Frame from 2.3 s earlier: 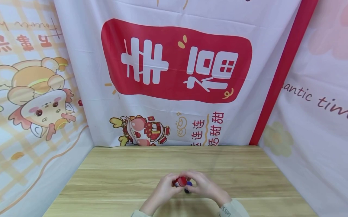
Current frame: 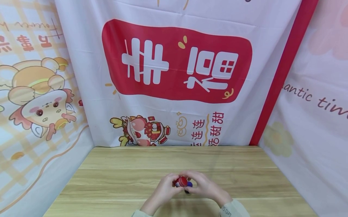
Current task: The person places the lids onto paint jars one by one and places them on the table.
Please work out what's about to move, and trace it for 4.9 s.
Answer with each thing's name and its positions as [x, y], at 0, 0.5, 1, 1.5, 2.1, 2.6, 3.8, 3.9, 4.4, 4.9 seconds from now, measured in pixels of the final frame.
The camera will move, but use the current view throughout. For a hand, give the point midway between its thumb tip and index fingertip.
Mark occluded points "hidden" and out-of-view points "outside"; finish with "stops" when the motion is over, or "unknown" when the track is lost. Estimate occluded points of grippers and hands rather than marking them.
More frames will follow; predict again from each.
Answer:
bright red paint jar: [178, 183] [178, 183] [179, 183] [182, 182] [188, 184] [191, 185] [199, 196] stops
bright red jar lid: [183, 181] [183, 181] [183, 181] [185, 180] [190, 181] [193, 183] [200, 193] stops
left hand: [182, 184] [183, 182] [183, 183] [180, 181] [173, 181] [169, 180] [164, 180] [164, 180] [160, 179] [154, 175]
right hand: [180, 181] [180, 181] [180, 181] [181, 180] [186, 182] [189, 184] [194, 194] [195, 194] [195, 193] [198, 184]

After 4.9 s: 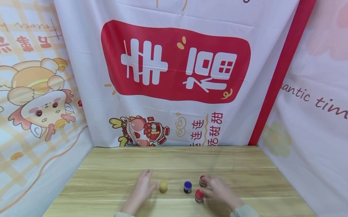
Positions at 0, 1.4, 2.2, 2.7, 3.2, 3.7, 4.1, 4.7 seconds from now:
left hand: [153, 175] [153, 157] stops
right hand: [197, 184] [194, 157] [192, 153] unknown

